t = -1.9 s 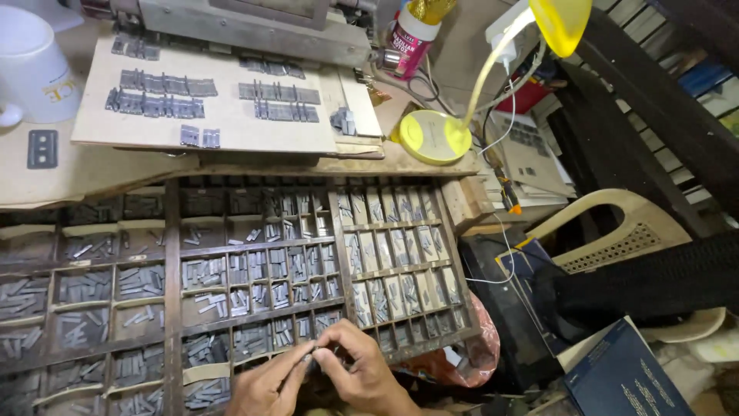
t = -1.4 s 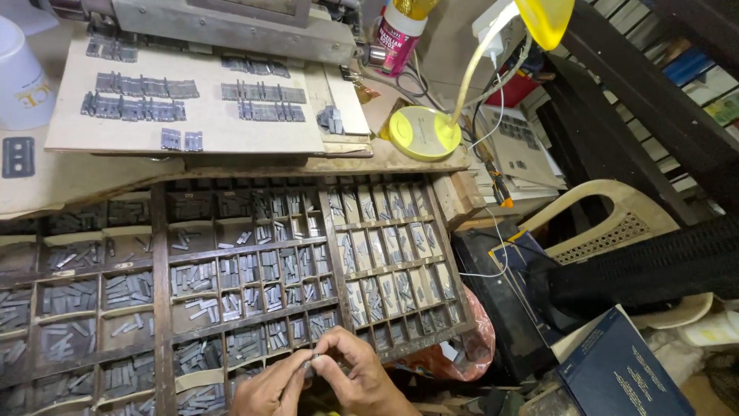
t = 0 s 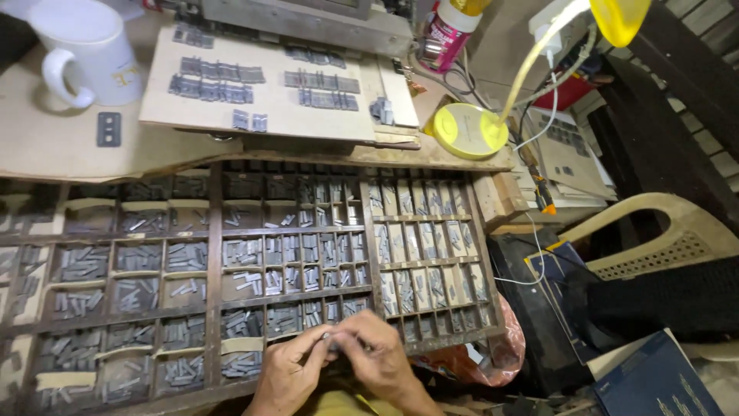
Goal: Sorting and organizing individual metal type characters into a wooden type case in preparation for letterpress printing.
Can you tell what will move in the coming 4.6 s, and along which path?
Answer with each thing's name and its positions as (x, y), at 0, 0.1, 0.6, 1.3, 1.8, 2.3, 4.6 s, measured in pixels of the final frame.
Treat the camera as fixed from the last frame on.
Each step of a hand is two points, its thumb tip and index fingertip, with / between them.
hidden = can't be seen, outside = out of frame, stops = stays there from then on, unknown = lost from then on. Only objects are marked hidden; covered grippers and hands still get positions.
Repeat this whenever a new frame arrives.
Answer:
left hand: (329, 343)/(337, 325) (332, 342)/(340, 326) (326, 339)/(336, 319) (327, 343)/(336, 320) (324, 335)/(327, 312) (327, 331)/(330, 309) (23, 407)/outside
right hand: (337, 336)/(329, 344) (361, 311)/(358, 320) (376, 286)/(370, 273) (337, 333)/(335, 332) (451, 210)/(449, 206) (447, 207)/(444, 201) (318, 286)/(311, 283)

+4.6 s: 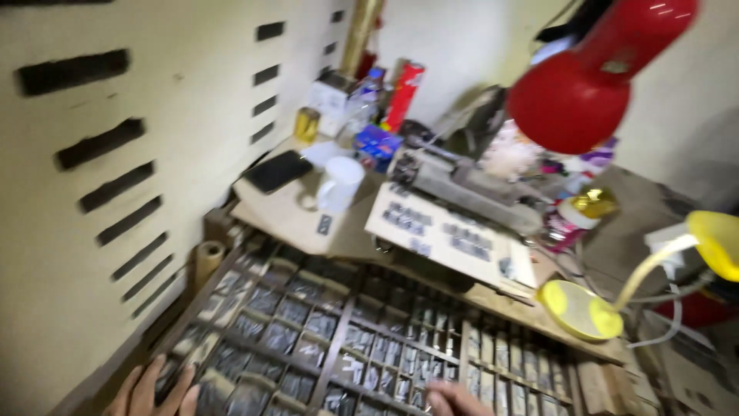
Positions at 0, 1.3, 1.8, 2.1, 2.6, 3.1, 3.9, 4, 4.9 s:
short row of grey metal type: (420, 247) (422, 251) (419, 274) (407, 330) outside outside outside outside outside
left hand: (195, 389)/(190, 366) (223, 384)/(209, 345) (385, 313)/(392, 275) (393, 403)/(390, 386) outside outside outside stops
right hand: (431, 393)/(424, 388) (419, 253)/(429, 248) (415, 282)/(422, 272) (379, 390)/(386, 373) outside outside outside outside outside

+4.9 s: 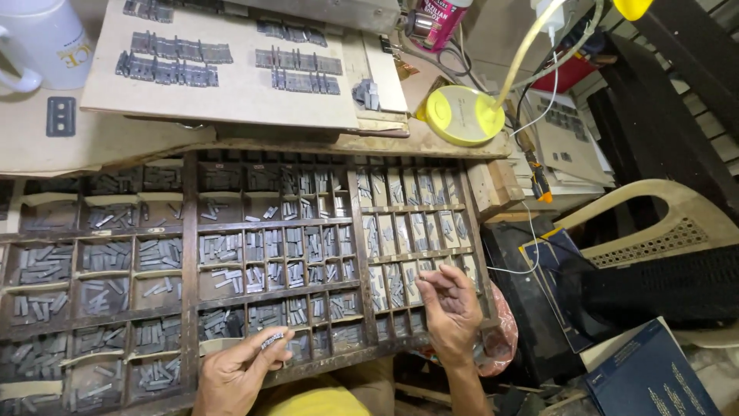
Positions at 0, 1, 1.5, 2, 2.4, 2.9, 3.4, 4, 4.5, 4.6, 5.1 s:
short row of grey metal type: (271, 340) (146, 339) (160, 341) (268, 349) (273, 347) (272, 347) (272, 353) (272, 355) (267, 338) (268, 339) (273, 342)
left hand: (281, 346)/(286, 328) (158, 343)/(157, 319) (172, 344)/(169, 320) (272, 356)/(272, 332) (279, 356)/(279, 329) (277, 355)/(280, 331) (278, 360)/(277, 336) (277, 359)/(281, 341) (276, 346)/(282, 329) stops
right hand: (423, 287)/(438, 266) (326, 341)/(321, 331) (323, 327)/(314, 313) (286, 354)/(283, 335) (284, 351)/(277, 335) (283, 351)/(278, 340) (283, 354)/(279, 341) (285, 354)/(283, 348) (394, 253)/(389, 251) (392, 247)/(391, 240) (356, 223)/(353, 215)

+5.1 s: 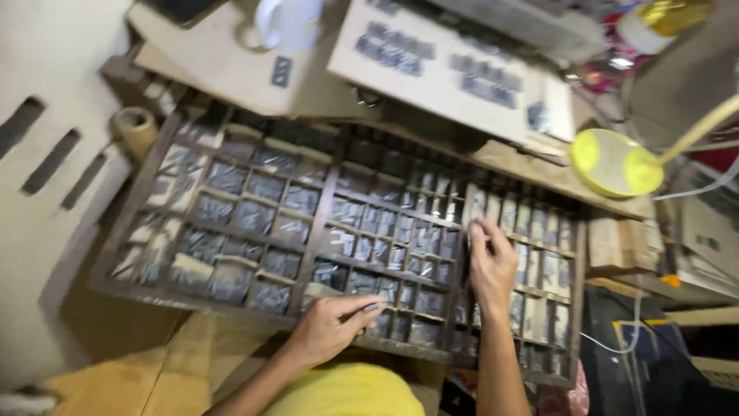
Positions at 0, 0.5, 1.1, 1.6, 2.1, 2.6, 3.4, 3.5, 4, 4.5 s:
left hand: (377, 313)/(385, 298) (377, 316)/(381, 295) (371, 319)/(380, 305) (371, 321)/(378, 301) (372, 311)/(380, 297) (373, 310)/(380, 298) (374, 316)/(380, 294) (375, 316)/(382, 295) (372, 313)/(381, 298) (371, 298)/(376, 292)
right hand: (474, 230)/(471, 223) (382, 316)/(379, 300) (466, 313)/(461, 308) (511, 324)/(508, 315) (546, 277)/(544, 270) (560, 242)/(558, 233) (377, 316)/(374, 301) (377, 315)/(374, 303) (437, 296)/(434, 294) (522, 240)/(519, 235)

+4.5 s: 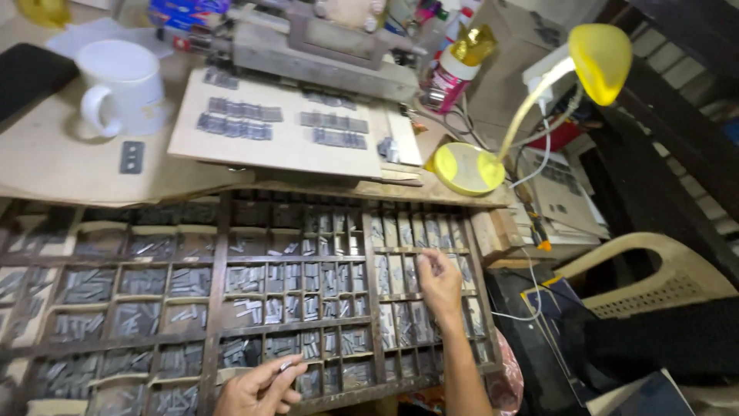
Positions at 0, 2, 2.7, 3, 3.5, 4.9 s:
short row of grey metal type: (288, 365) hidden (289, 383) (289, 382) (304, 379) (288, 387)
left hand: (294, 367)/(300, 357) (284, 414)/(298, 406) (293, 391)/(301, 365) (289, 393)/(297, 365) (292, 396)/(304, 373) (297, 391)/(306, 373)
right hand: (422, 259)/(420, 254) (154, 343)/(152, 343) (298, 390)/(293, 373) (295, 392)/(290, 373) (314, 384)/(311, 380) (422, 305)/(419, 303)

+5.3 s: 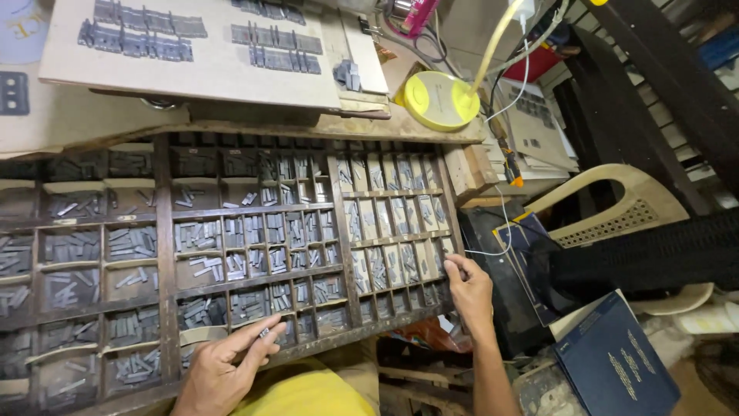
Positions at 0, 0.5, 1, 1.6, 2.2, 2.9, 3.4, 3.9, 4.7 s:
short row of grey metal type: (264, 333) (274, 330) (264, 338) (272, 336) (282, 327) (271, 337) (276, 333) (269, 338) (276, 322)
right hand: (450, 264)/(446, 258) (367, 288)/(362, 282) (267, 342)/(263, 333) (274, 345)/(271, 331) (290, 329)/(288, 325) (406, 254)/(405, 248) (300, 330)/(290, 321) (272, 341)/(269, 339) (404, 207)/(407, 205)

